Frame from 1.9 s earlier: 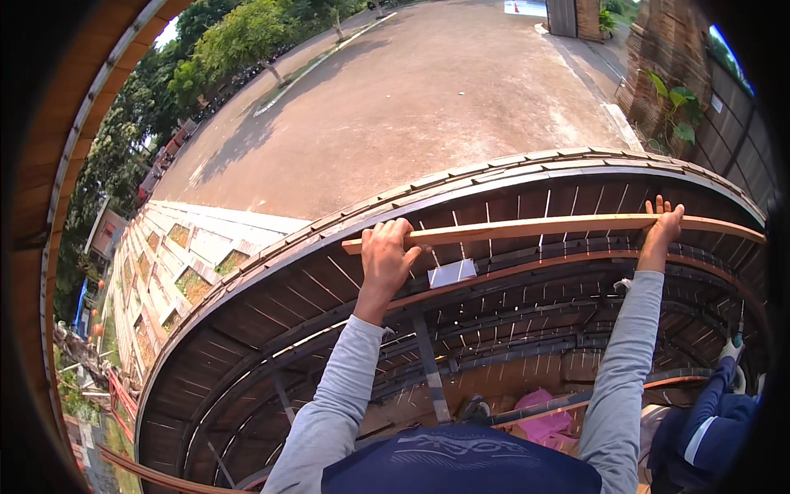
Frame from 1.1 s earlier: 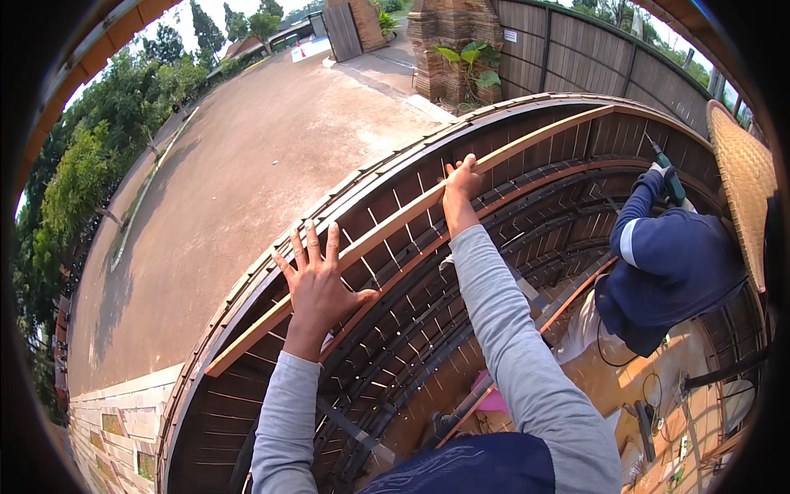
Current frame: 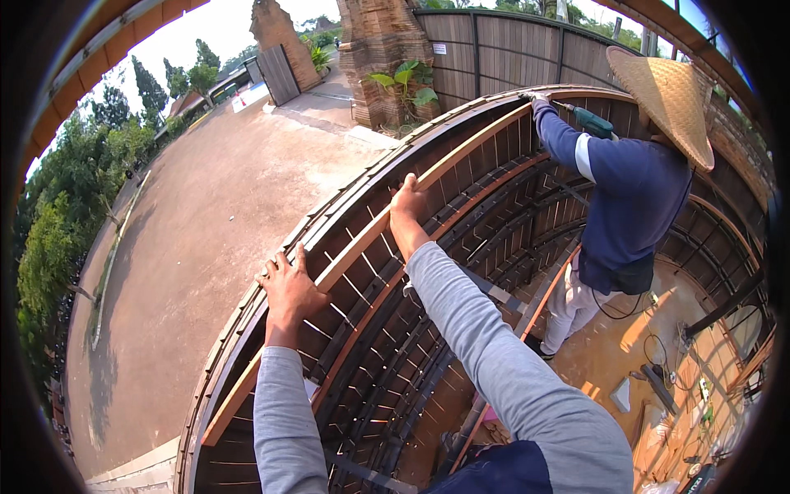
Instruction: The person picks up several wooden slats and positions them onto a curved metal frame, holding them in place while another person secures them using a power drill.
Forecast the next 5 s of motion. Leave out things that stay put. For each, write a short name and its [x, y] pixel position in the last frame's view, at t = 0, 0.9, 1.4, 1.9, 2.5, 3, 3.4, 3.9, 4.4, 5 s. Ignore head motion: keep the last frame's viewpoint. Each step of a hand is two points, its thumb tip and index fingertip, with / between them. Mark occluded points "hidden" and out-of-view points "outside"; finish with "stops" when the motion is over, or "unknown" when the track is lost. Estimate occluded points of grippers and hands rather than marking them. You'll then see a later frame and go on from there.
long light-brown wooden slat: [380, 222] [364, 230] [357, 233] [362, 225] [362, 217] [356, 215] [354, 213] [358, 207] [364, 198] [376, 189]
left hand: [325, 297]/[300, 243] [323, 279]/[299, 247] [322, 283]/[298, 239] [322, 279]/[302, 236] [316, 278]/[288, 234] [311, 277]/[284, 238] [347, 256]/[304, 207] [327, 238]/[312, 215] [335, 236]/[315, 219] [335, 240]/[313, 218]
right hand: [417, 171]/[417, 180] [414, 161]/[403, 175] [412, 159]/[401, 175] [410, 160]/[408, 178] [402, 158]/[406, 175] [388, 160]/[404, 176] [386, 162]/[399, 177] [383, 165]/[398, 178] [383, 161]/[390, 182] [386, 193]/[379, 156]

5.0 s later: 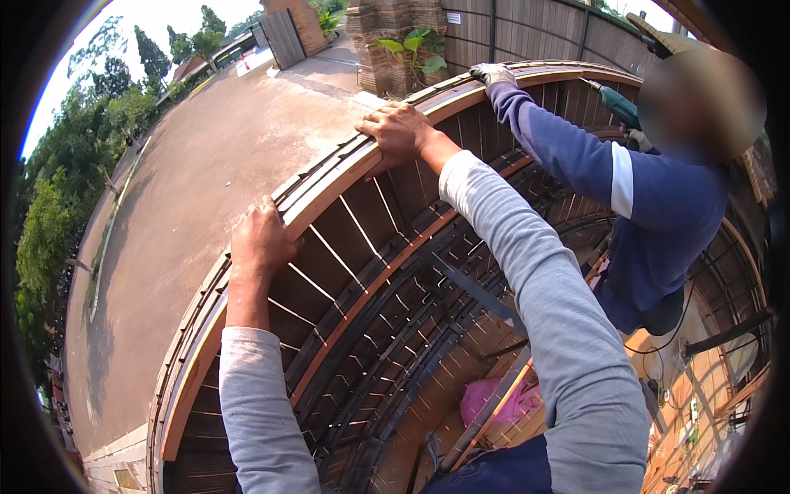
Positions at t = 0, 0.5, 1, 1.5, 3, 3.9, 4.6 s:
left hand: [295, 240]/[268, 210] [289, 246]/[261, 202] [286, 245]/[261, 199] [286, 245]/[262, 202] [281, 246]/[261, 201] stops

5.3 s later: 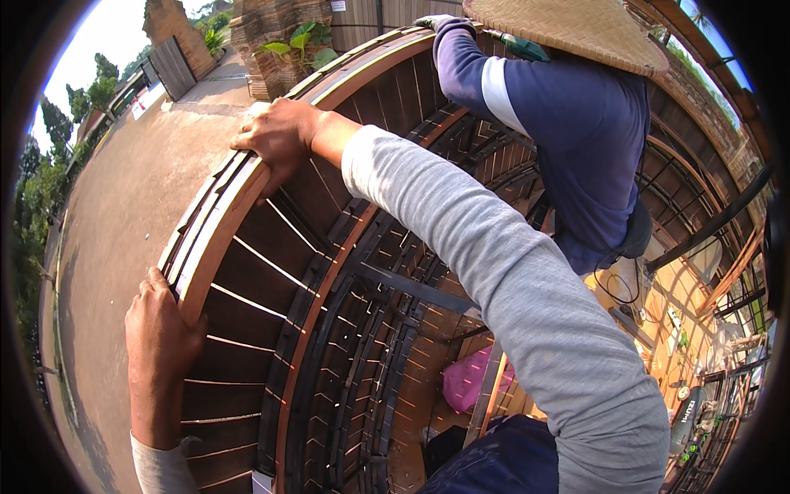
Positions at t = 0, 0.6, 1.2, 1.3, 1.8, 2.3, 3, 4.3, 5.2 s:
long light-brown wooden slat: [252, 189] [253, 186] [247, 184] [254, 176] [246, 173] [260, 176] [270, 172] [287, 137] [297, 118]
left hand: [188, 320]/[151, 272] [190, 319]/[151, 270] [253, 240]/[207, 169] [262, 218]/[222, 162] [247, 216]/[227, 166] [253, 207]/[238, 167] [259, 202]/[248, 187] [249, 202]/[231, 180] [255, 200]/[222, 179]

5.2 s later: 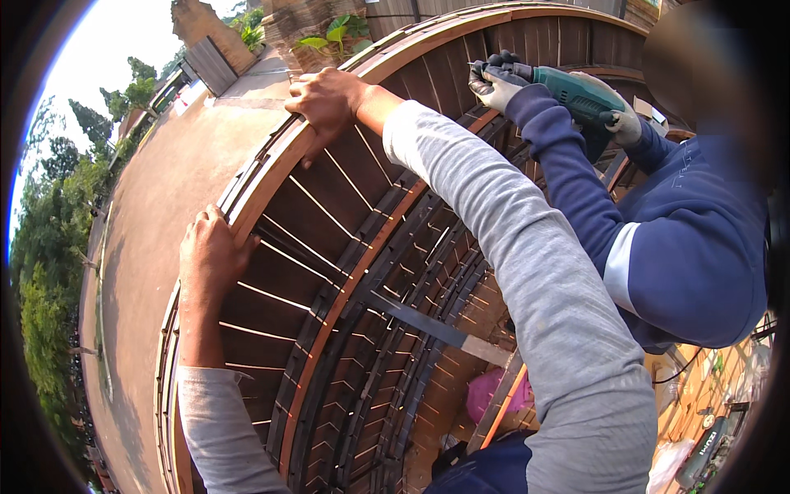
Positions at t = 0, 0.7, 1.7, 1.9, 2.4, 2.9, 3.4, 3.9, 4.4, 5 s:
left hand: [252, 240]/[220, 221] [256, 239]/[226, 222] [256, 236]/[235, 231] [259, 236]/[234, 229] [258, 236]/[238, 231] [257, 237]/[238, 231] [255, 236]/[238, 230] [258, 238]/[237, 230] [258, 239]/[238, 229] [257, 235]/[240, 224]

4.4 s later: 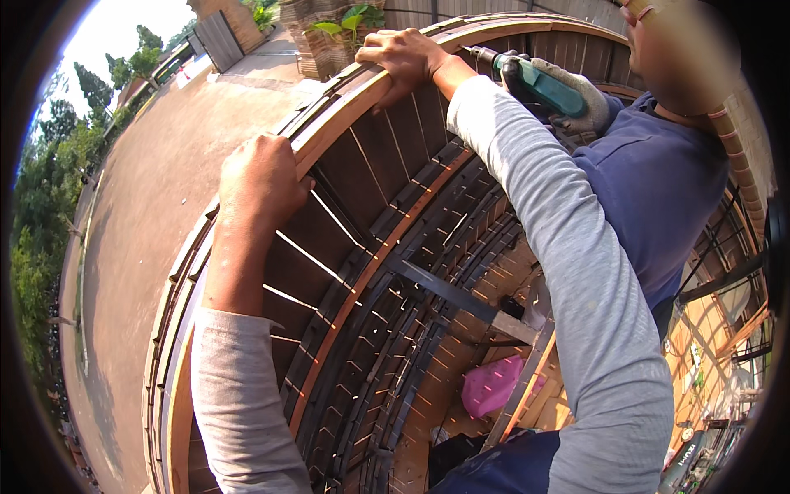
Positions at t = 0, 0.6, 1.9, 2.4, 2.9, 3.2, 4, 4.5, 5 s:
long light-brown wooden slat: [360, 99] [359, 101] [263, 208] [266, 190] [196, 254] [182, 278] [196, 300] [192, 302] [239, 244]
left hand: [302, 185]/[280, 172] [300, 181]/[281, 168] [191, 401]/[142, 383] [191, 394]/[142, 370] [177, 395]/[144, 371] [176, 396]/[145, 374] [186, 386]/[146, 379] [193, 374]/[154, 367] [202, 387]/[156, 375]
right hand: [372, 106]/[360, 58] [376, 108]/[359, 57] [270, 118]/[289, 90] [262, 118]/[285, 81] [418, 395]/[399, 359] [420, 366]/[405, 330] [446, 401]/[419, 378] [445, 385]/[425, 365] [220, 387]/[166, 316]

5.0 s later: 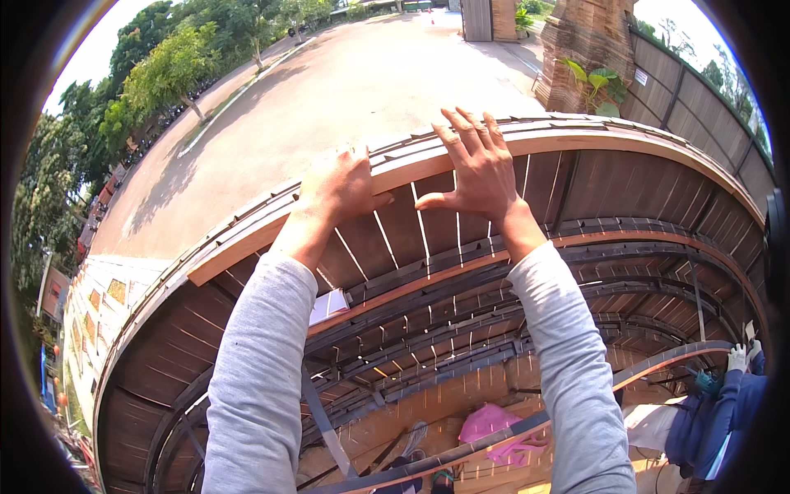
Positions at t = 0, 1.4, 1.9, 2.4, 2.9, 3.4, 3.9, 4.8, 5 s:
long light-brown wooden slat: [525, 144] [419, 169] [419, 172] [425, 169] [445, 162] [457, 156] [507, 136] [518, 140] [514, 142]
left hand: [385, 198]/[356, 160] [396, 212]/[374, 131] [333, 219]/[302, 186] [342, 214]/[326, 186] [336, 217]/[318, 196] [336, 214]/[307, 187] [326, 210]/[298, 180] stops
right hand: [419, 203]/[440, 132] [436, 184]/[434, 120] [439, 180]/[433, 118] [451, 178]/[440, 120] [429, 312]/[448, 270] [409, 358]/[414, 333] [411, 364]/[417, 343] [417, 352]/[426, 333] [381, 354]/[391, 327]

